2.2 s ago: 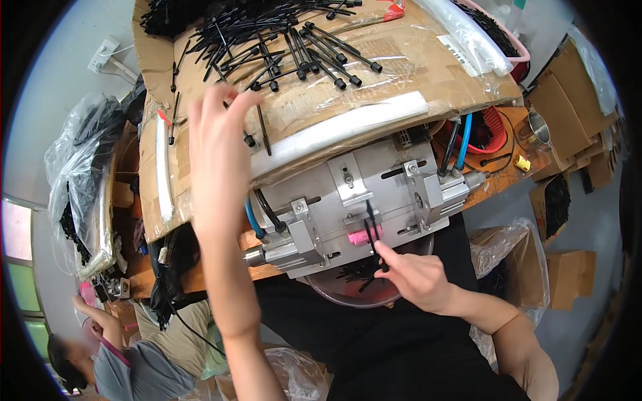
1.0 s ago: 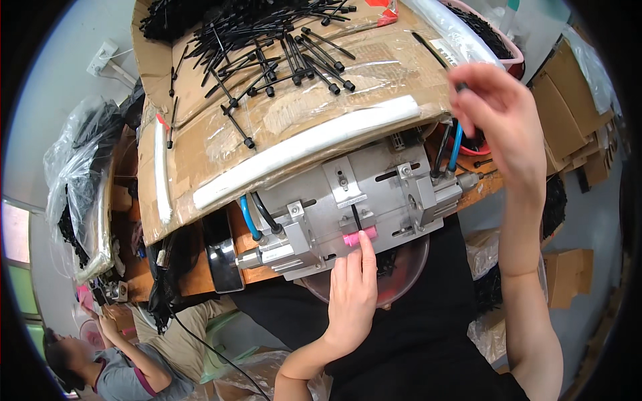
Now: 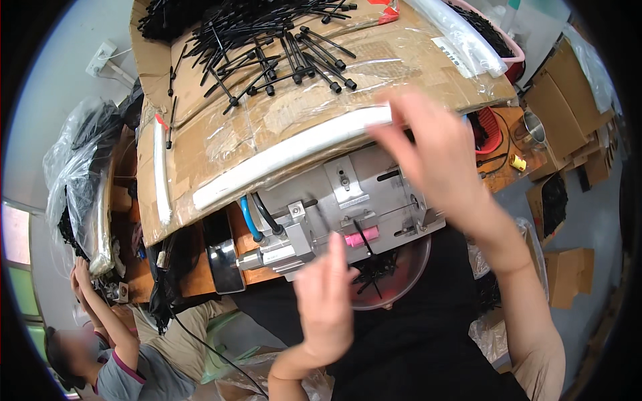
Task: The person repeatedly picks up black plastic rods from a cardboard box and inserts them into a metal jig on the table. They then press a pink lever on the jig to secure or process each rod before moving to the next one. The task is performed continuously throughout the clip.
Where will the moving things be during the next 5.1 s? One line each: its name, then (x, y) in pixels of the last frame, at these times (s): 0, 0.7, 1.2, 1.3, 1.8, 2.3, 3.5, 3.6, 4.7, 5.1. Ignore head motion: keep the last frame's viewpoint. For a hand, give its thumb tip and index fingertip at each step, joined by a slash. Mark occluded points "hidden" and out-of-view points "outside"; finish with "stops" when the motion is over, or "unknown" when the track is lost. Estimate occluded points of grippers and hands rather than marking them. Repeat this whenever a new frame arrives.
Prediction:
black plastic rod: (331, 70) (426, 148) (365, 223) (366, 222) hidden hidden hidden hidden hidden hidden
black plastic rod: hidden (289, 62) (282, 100) (305, 119) (362, 221) (368, 230) hidden hidden hidden hidden
black plastic rod: (321, 73) (321, 73) (321, 73) (321, 73) (363, 141) (399, 213) (367, 245) (367, 245) hidden hidden
black plastic rod: hidden hidden (285, 73) (285, 73) (285, 73) (285, 73) (331, 216) (346, 219) hidden hidden
black plastic rod: hidden (346, 42) (346, 42) (346, 42) (346, 42) (346, 42) hidden hidden (366, 222) (370, 231)
black plastic rod: hidden hidden hidden hidden hidden hidden (278, 83) (278, 83) (284, 83) (292, 89)
black plastic rod: hidden hidden hidden hidden hidden hidden (356, 54) (356, 54) (356, 54) (353, 75)
left hand: (345, 274)/(336, 235) (287, 131)/(299, 98) (272, 123)/(270, 113) (269, 150)/(271, 142) (373, 275)/(369, 238) (342, 207)/(345, 165) (353, 269)/(346, 235) (362, 273)/(353, 238) (296, 113)/(285, 102) (292, 136)/(295, 120)
right hand: (375, 129)/(385, 101) (422, 221)/(427, 206) (378, 269)/(367, 236) (380, 271)/(368, 239) (339, 81)/(338, 72) (401, 263)/(400, 231) (320, 27)/(323, 22) (317, 20)/(318, 17) (374, 269)/(369, 234) (376, 84)/(378, 64)

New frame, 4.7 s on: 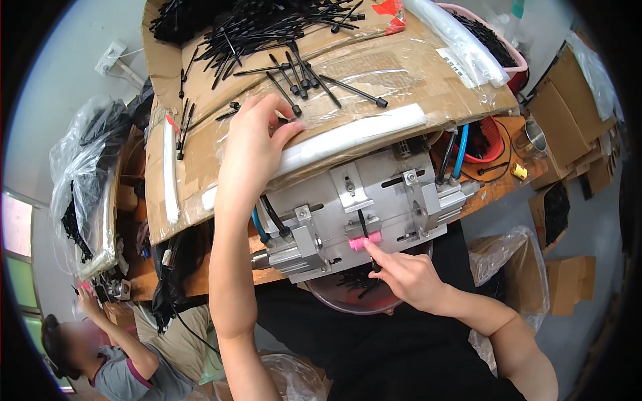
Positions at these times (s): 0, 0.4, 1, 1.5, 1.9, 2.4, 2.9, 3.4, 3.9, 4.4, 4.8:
black plastic rod: (284, 94) (292, 101) (363, 222) hidden hidden hidden hidden hidden hidden hidden hidden
black plastic rod: (353, 90) (350, 86) (442, 72) (364, 234) hidden hidden hidden hidden hidden hidden hidden
black plastic rod: (237, 106) (237, 106) (237, 106) (256, 116) (239, 129) (292, 195) (355, 227) hidden hidden hidden hidden
black plastic rod: (228, 115) (228, 115) (228, 115) (228, 115) (262, 154) (249, 160) (249, 160) (278, 149) (363, 228) (367, 236) hidden
black plastic rod: hidden hidden hidden hidden hidden (318, 56) (433, 107) (361, 230) hidden hidden hidden
black plastic rod: hidden hidden hidden hidden hidden hidden (297, 75) (297, 75) (305, 68) (340, 161) (362, 228)
left hand: (296, 123)/(285, 113) (292, 146)/(294, 131) (372, 274)/(369, 235) (230, 125)/(237, 105) (240, 162)/(233, 141) (311, 258)/(306, 221) (372, 274)/(366, 238) (294, 153)/(276, 145) (371, 279)/(367, 244) (341, 215)/(338, 170) (294, 121)/(287, 108)
right hand: (372, 275)/(367, 240) (372, 95)/(373, 75) (446, 128)/(438, 108) (378, 279)/(372, 246) (364, 233)/(351, 205) (334, 61)/(330, 49) (436, 176)/(436, 155) (374, 275)/(366, 243) (316, 80)/(313, 63) (400, 247)/(396, 224) (373, 273)/(365, 244)

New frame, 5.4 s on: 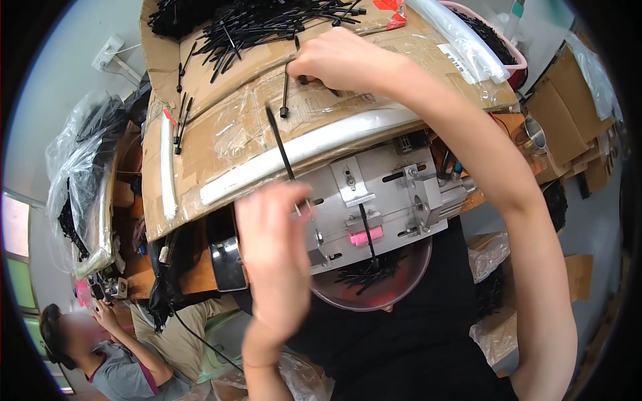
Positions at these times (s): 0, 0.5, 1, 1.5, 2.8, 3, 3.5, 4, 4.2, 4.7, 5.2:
black plastic rod: (282, 150) (364, 219) hidden hidden hidden hidden hidden hidden hidden hidden hidden
black plastic rod: (299, 55) (404, 13) (358, 228) hidden hidden hidden hidden hidden hidden hidden hidden
black plastic rod: (286, 91) (286, 91) (270, 93) (354, 227) hidden hidden hidden hidden hidden hidden hidden
black plastic rod: (315, 83) (315, 83) (315, 83) (295, 90) (366, 237) (366, 237) hidden hidden hidden hidden hidden
black plastic rod: (184, 125) (184, 125) (184, 125) (184, 125) (203, 113) (252, 147) (356, 220) hidden hidden hidden hidden
black plastic rod: hidden hidden hidden hidden (260, 162) (368, 88) (444, 131) (362, 230) (360, 224) hidden hidden
bunch of black plastic rods: hidden hidden hidden hidden hidden hidden hidden (268, 20) (268, 20) (280, 20) (271, 79)
left hand: (304, 211)/(302, 186) (372, 267)/(365, 233) (269, 128)/(272, 104) (363, 278)/(356, 237) (216, 160)/(212, 143) (326, 265)/(311, 225) (371, 269)/(365, 233) (355, 292)/(337, 256) (341, 284)/(321, 243) (255, 55)/(255, 30) (231, 92)/(253, 62)
right hand: (311, 67)/(303, 68) (401, 64)/(388, 46) (373, 274)/(365, 243) (296, 80)/(303, 74) (270, 158)/(274, 150) (357, 108)/(354, 85) (434, 210)/(438, 188) (370, 271)/(365, 237) (371, 278)/(363, 237) (313, 10)/(311, 2) (290, 67)/(292, 67)

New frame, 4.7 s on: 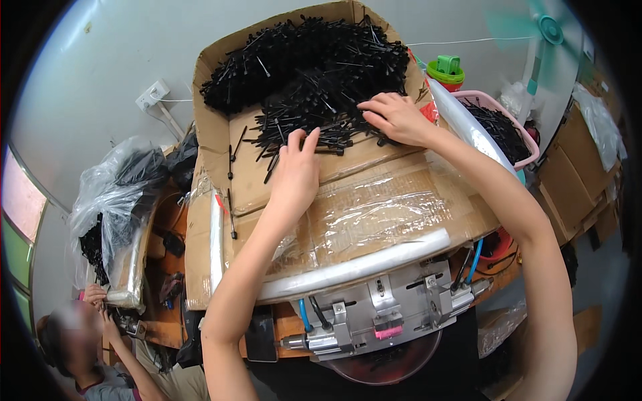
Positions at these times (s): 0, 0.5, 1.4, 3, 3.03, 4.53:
bunch of black plastic rods: (336, 125) (328, 190) (338, 218) stops
black plastic rod: hidden hidden (316, 250) (388, 313) (387, 313) hidden
black plastic rod: hidden hidden (359, 157) (495, 225) (490, 231) (392, 337)
left hand: (313, 159)/(314, 133) (290, 192)/(312, 170) (290, 264)/(289, 256) (386, 356)/(391, 323) (384, 358)/(390, 323) (278, 291)/(285, 280)
right hand: (366, 119)/(362, 107) (346, 183)/(345, 179) (368, 177)/(358, 171) (496, 270)/(496, 244) (486, 282)/(491, 257) (346, 210)/(345, 209)

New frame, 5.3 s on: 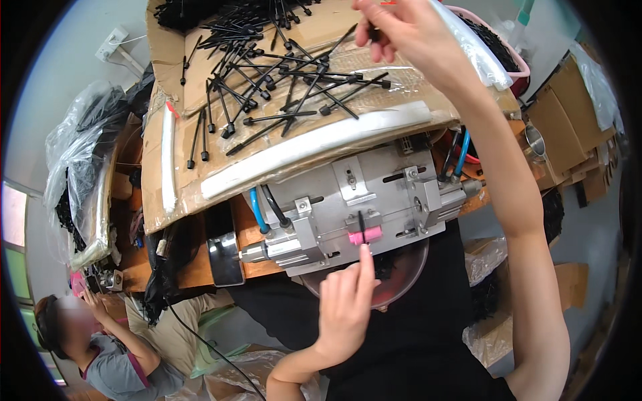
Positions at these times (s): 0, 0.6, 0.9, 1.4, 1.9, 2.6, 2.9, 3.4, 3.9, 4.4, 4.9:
black plastic rod: (374, 33) (441, 210) (367, 230) (371, 243) hidden hidden hidden hidden hidden hidden hidden
black plastic rod: (280, 117) (280, 117) (282, 123) (283, 132) (366, 217) hidden hidden hidden hidden hidden hidden
black plastic rod: (258, 135) (258, 135) (258, 135) (258, 135) (258, 135) (292, 131) (321, 208) (364, 217) hidden hidden hidden
black plastic rod: hidden hidden hidden hidden (348, 66) (348, 66) (348, 66) (358, 19) (364, 230) (369, 227) (365, 233)
black plastic rod: hidden hidden hidden hidden (334, 100) (334, 100) (334, 100) (334, 100) (337, 83) (296, 117) (341, 198)
left hand: (370, 283)/(365, 244) (373, 271)/(367, 231) (242, 128)/(257, 110) (247, 177)/(261, 152) (377, 265)/(373, 232) (304, 130)/(285, 125) (342, 259)/(346, 240) (373, 271)/(373, 231) (309, 80)/(311, 70) (269, 155)/(276, 141) (343, 262)/(337, 217)
right hand: (361, 13)/(350, 7) (424, 224)/(428, 190) (372, 274)/(373, 240) (359, 80)/(351, 73) outside (374, 269)/(367, 238) (381, 235)/(367, 203) (372, 39)/(364, 37) (377, 272)/(373, 243) (378, 271)/(377, 242) (378, 277)/(379, 238)

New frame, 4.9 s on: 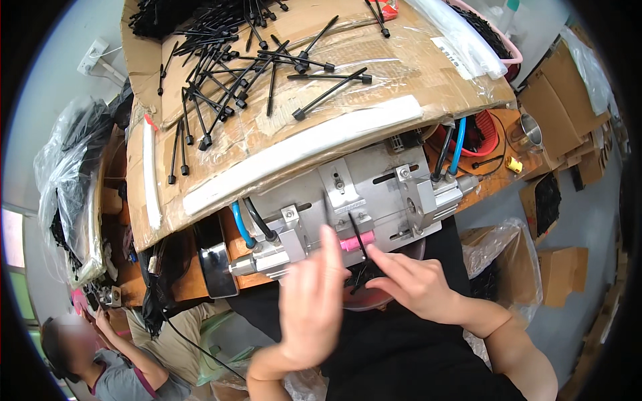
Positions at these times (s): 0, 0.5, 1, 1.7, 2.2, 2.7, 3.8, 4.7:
black plastic rod: (328, 209) (356, 223) hidden hidden hidden hidden hidden hidden
black plastic rod: (329, 93) (329, 93) (321, 90) (252, 164) (355, 220) (363, 242) hidden hidden
black plastic rod: (319, 36) (319, 36) (319, 36) (302, 63) (339, 143) (373, 234) hidden hidden
black plastic rod: hidden hidden hidden (293, 88) (293, 88) (297, 97) (356, 228) hidden
black plastic rod: (331, 77) (331, 77) (331, 77) (331, 77) (331, 77) (331, 77) (388, 28) (358, 227)
black plastic rod: hidden hidden hidden hidden hidden hidden (258, 86) (268, 97)
left hand: (336, 270)/(326, 227) (372, 275)/(361, 234) (288, 112)/(287, 97) (261, 230)/(248, 175) (361, 274)/(361, 234) (280, 111)/(292, 84) (371, 278)/(363, 242) (267, 119)/(270, 97)
right hand: (374, 282)/(373, 243) (402, 276)/(406, 237) (364, 19)/(380, 16) (321, 48)/(320, 44) outside (377, 279)/(373, 246) (402, 41)/(379, 27) (368, 274)/(361, 244)

